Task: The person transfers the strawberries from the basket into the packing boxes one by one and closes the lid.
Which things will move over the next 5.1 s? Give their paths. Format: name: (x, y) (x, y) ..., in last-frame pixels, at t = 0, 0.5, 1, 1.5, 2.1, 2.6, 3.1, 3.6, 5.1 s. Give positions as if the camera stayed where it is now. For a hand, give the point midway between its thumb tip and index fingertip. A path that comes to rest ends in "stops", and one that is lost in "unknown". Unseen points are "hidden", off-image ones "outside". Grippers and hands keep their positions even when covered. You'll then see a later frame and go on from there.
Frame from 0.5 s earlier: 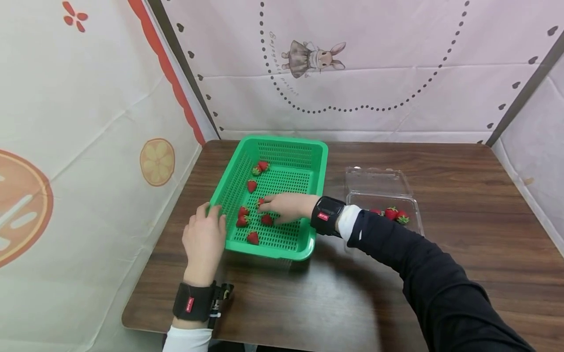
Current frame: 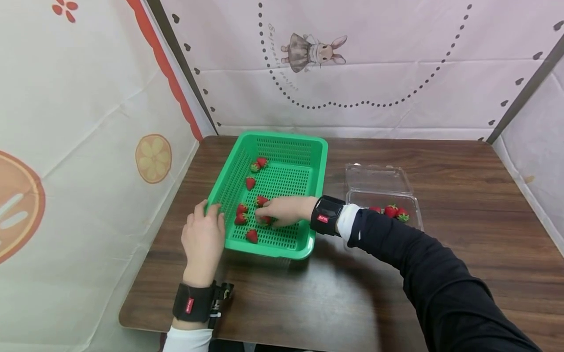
red strawberry: (269, 219) (268, 219) (269, 219) (272, 209) (295, 178) (359, 178) (367, 195) (365, 205) (364, 213)
right hand: (255, 226) (257, 225) (258, 225) (260, 214) (285, 185) (344, 183) (353, 199) (352, 207) (352, 194)

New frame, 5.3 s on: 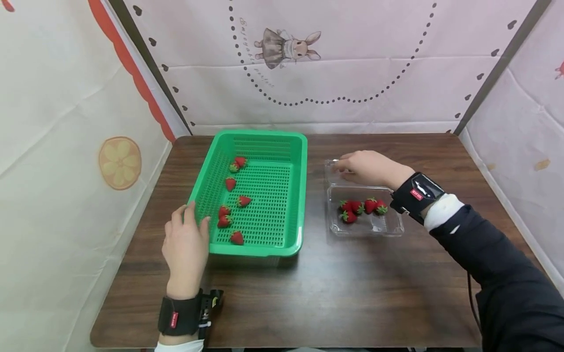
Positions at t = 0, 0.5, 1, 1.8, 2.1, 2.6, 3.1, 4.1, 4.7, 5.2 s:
red strawberry: (241, 161) (241, 161) (241, 161) hidden hidden hidden (277, 118) (368, 200) (376, 225) (376, 224)
left hand: (191, 209) (186, 212) (182, 216) (183, 216) (182, 216) (185, 213) (245, 202) (318, 224) (318, 229) (319, 229)
right hand: (324, 176) (261, 153) (219, 155) (223, 167) (221, 165) (226, 146) (263, 122) (354, 203) (363, 227) (361, 226)

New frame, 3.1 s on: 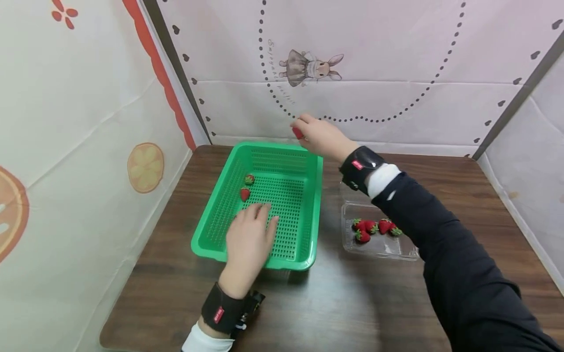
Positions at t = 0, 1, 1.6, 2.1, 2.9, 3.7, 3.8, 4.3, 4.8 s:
red strawberry: (298, 132) (384, 217) (391, 243) (390, 242) (388, 239) stops
left hand: (264, 210) (334, 237) (333, 243) (334, 243) (336, 241) (303, 218) (281, 211) (204, 208) (197, 213)
right hand: (285, 135) (370, 219) (378, 244) (377, 242) (374, 240) (335, 194) (325, 191) (278, 190) (258, 203)

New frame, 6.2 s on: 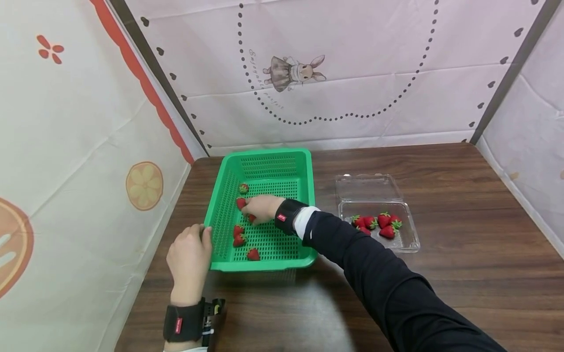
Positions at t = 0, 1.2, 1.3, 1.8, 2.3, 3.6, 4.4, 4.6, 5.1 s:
red strawberry: (251, 217) (264, 182) (272, 177) (313, 168) (345, 181) (353, 215) stops
left hand: (197, 227) (212, 215) (223, 211) (284, 209) (332, 230) (336, 241) (335, 241) (336, 242) (338, 234)
right hand: (238, 221) (249, 185) (257, 181) (296, 172) (328, 183) (336, 215) (337, 216) (336, 216) (339, 207)

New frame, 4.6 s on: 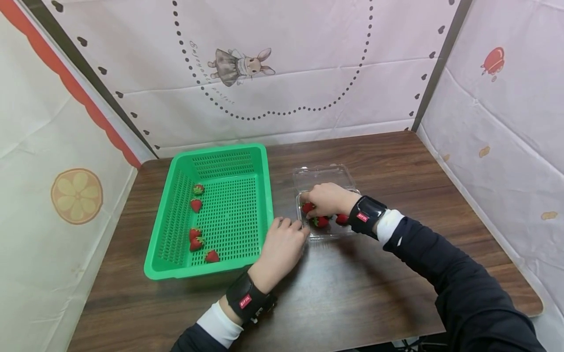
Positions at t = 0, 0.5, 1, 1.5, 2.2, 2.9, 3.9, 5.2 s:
red strawberry: (195, 233) (195, 233) (195, 233) (195, 233) (195, 233) (195, 233) (191, 238) (216, 184)
left hand: (292, 236) (293, 228) (250, 212) (174, 222) (144, 237) stops
right hand: (293, 210) (294, 201) (280, 187) (250, 185) (206, 215) (180, 229) (177, 239) (205, 189)

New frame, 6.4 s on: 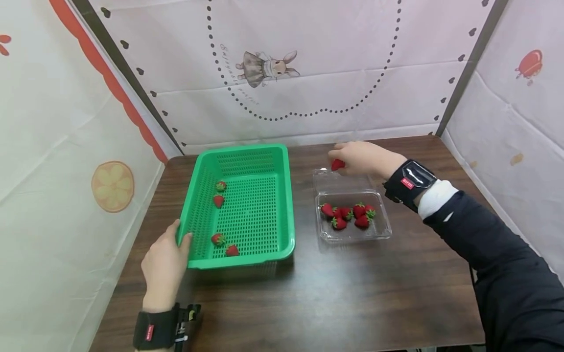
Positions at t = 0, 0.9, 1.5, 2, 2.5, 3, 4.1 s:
red strawberry: (337, 164) (355, 213) (355, 213) (354, 216) (354, 216) (354, 216) hidden
right hand: (323, 169) (340, 215) (341, 215) (336, 203) (314, 175) (260, 180) (208, 222)

